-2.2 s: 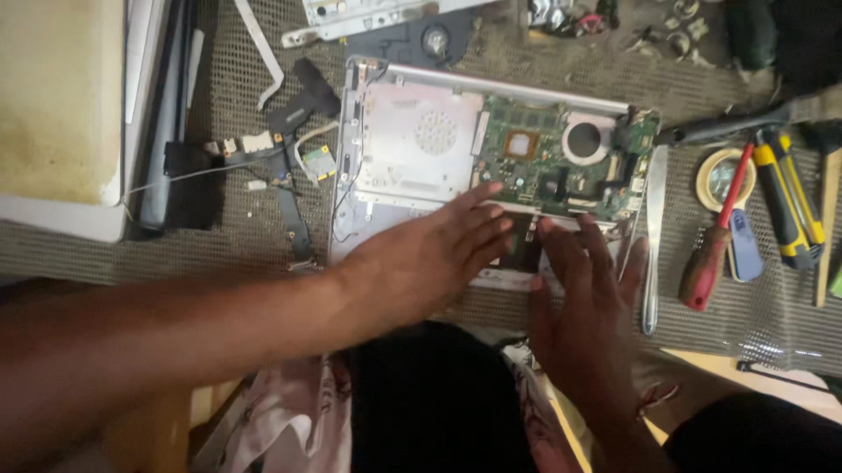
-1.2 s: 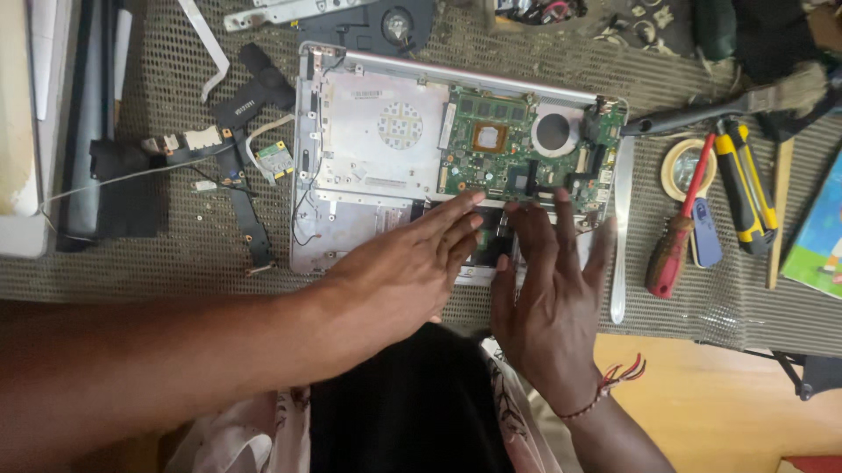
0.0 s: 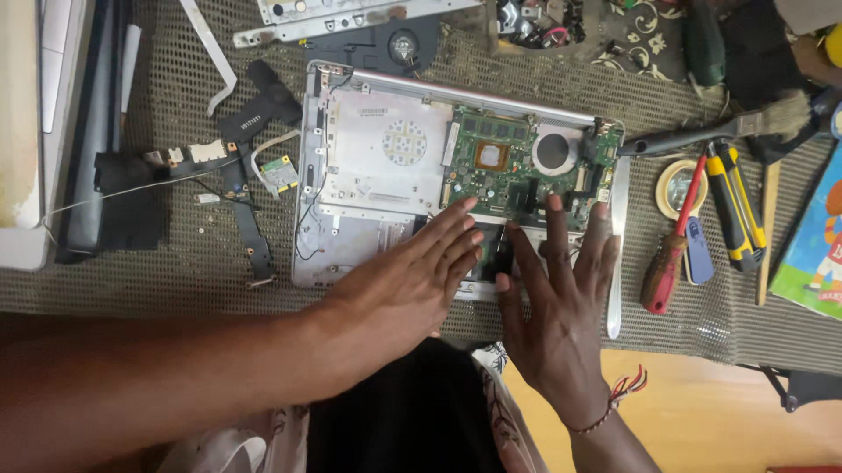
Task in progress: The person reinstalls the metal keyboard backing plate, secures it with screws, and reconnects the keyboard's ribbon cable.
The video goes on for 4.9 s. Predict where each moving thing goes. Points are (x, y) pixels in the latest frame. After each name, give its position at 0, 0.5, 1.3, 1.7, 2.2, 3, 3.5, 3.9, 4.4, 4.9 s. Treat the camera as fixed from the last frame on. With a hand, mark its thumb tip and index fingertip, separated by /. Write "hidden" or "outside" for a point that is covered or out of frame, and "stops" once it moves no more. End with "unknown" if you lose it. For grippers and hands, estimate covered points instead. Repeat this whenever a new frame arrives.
silver table knife: (618, 244) (618, 244) (618, 244) (618, 244) (618, 244) (618, 244) (618, 244) (618, 244) (618, 244) (614, 227)
left hand: (435, 315)/(479, 256) (440, 322)/(477, 258) (442, 292)/(502, 230) (412, 301)/(487, 195) (400, 326)/(443, 250) (406, 311)/(441, 243) (425, 323)/(435, 243) (427, 323)/(441, 246) (433, 321)/(441, 249) (431, 322)/(430, 248)
right hand: (504, 286)/(512, 237) (490, 300)/(505, 240) (445, 326)/(462, 264) (439, 320)/(461, 262) (434, 316)/(457, 262) (436, 309)/(457, 258) (445, 309)/(461, 258) (509, 310)/(511, 253) (622, 270)/(640, 290) (621, 269)/(630, 275)

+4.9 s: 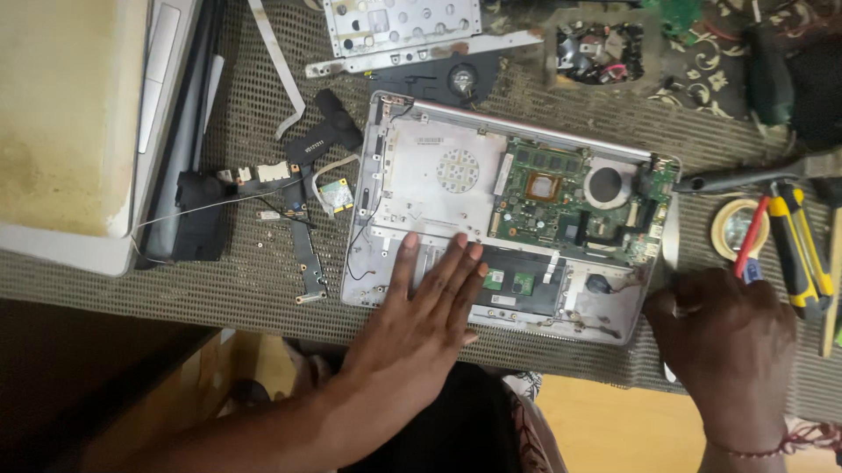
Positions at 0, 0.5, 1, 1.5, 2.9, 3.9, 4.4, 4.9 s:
silver table knife: (671, 260) (696, 283) (633, 263) (586, 226) (541, 218) (523, 211) (535, 192) (545, 185)
right hand: (678, 305)/(688, 312) (700, 303)/(707, 319) (671, 303)/(652, 281) (627, 221)/(590, 217) (618, 228)/(569, 215) (603, 206)/(611, 240) (602, 175)/(559, 199) (568, 167)/(537, 188)

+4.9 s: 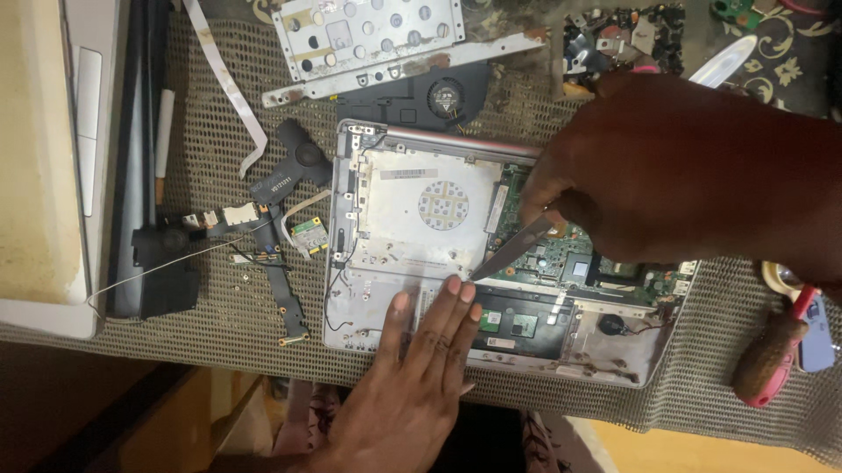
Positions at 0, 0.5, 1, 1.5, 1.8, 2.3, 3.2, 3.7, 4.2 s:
silver table knife: (542, 223) (547, 226) (646, 172) outside outside outside (556, 450) (553, 432) outside
left hand: (475, 389)/(479, 312) (482, 390)/(480, 314) (478, 393)/(480, 319) (459, 380)/(474, 321) (441, 398)/(485, 345) (446, 387)/(468, 339) (449, 402)/(460, 332) (455, 400)/(462, 328) (426, 387)/(468, 338)
right hand: (568, 207)/(533, 225) (587, 214)/(537, 229) (645, 181)/(609, 178) outside outside outside (509, 411)/(518, 407) (508, 409)/(508, 394) (709, 440)/(714, 423)

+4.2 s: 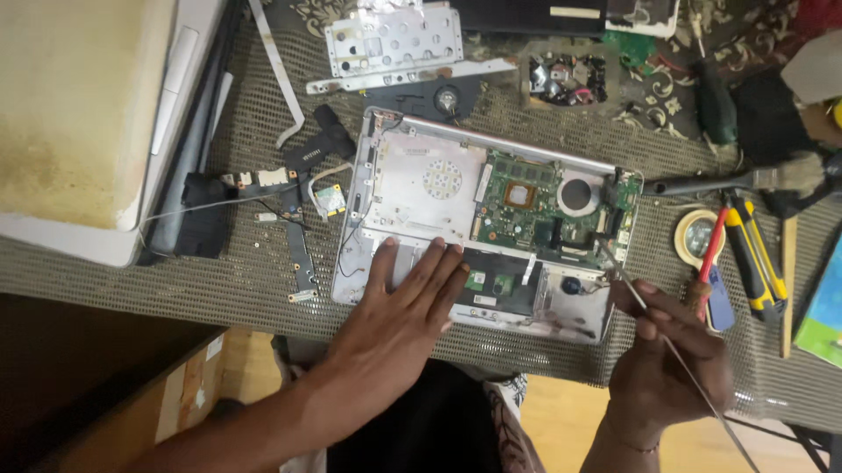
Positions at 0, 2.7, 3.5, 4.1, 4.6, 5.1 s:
silver table knife: (671, 347) (652, 231) stops
red screwdriver: (701, 279) (654, 247) (282, 232) (287, 230) (526, 249) (667, 334)
left hand: (427, 328)/(467, 275) (232, 272)/(227, 246) (204, 276)/(193, 250) (219, 272)/(172, 243) (232, 271)/(203, 240) (337, 314)/(339, 288)
right hand: (647, 331)/(651, 330) (660, 286)/(647, 261) (271, 253)/(309, 208) (277, 251)/(309, 204) (586, 270)/(625, 222) (743, 367)/(758, 329)

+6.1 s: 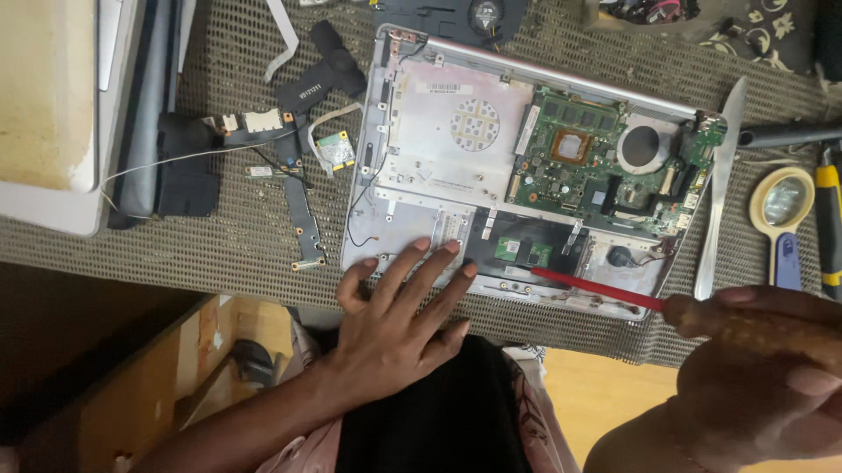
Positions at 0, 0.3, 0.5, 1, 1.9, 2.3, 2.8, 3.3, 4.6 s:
red screwdriver: (697, 317) (725, 314) (733, 310) (755, 278) (744, 271) (738, 274) (756, 226) (719, 207) (758, 218)
left hand: (473, 326)/(474, 274) (471, 321)/(469, 266) (480, 328)/(468, 268) (498, 312)/(520, 252) (503, 302)/(519, 248) (503, 302)/(521, 249) (469, 280)/(514, 224) (532, 278)/(556, 210) (540, 276)/(563, 222)
right hand: (814, 352)/(756, 335) outside/(797, 323) outside/(805, 330) outside/(831, 293) outside (831, 328)/outside outside (837, 167)/(811, 196) outside

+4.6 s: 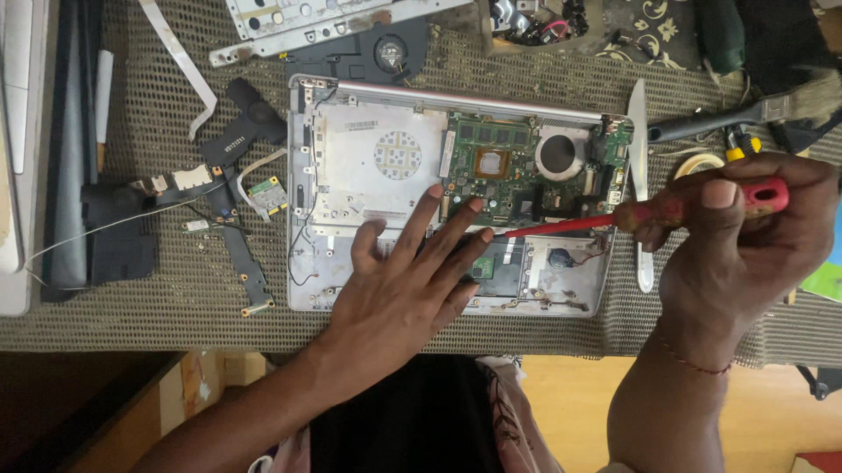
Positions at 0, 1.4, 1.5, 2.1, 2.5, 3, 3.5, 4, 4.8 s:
red screwdriver: (645, 215) (634, 259) (627, 257) (590, 271) (551, 265) (550, 277) (591, 270) (583, 269) (558, 281)
right hand: (723, 185)/(734, 186) (672, 257)/(636, 244) (661, 278)/(705, 233) (588, 286)/(584, 263) (574, 299)/(578, 258) (547, 319)/(564, 281) (621, 290)/(682, 264) (613, 289)/(644, 258) (560, 297)/(609, 301)

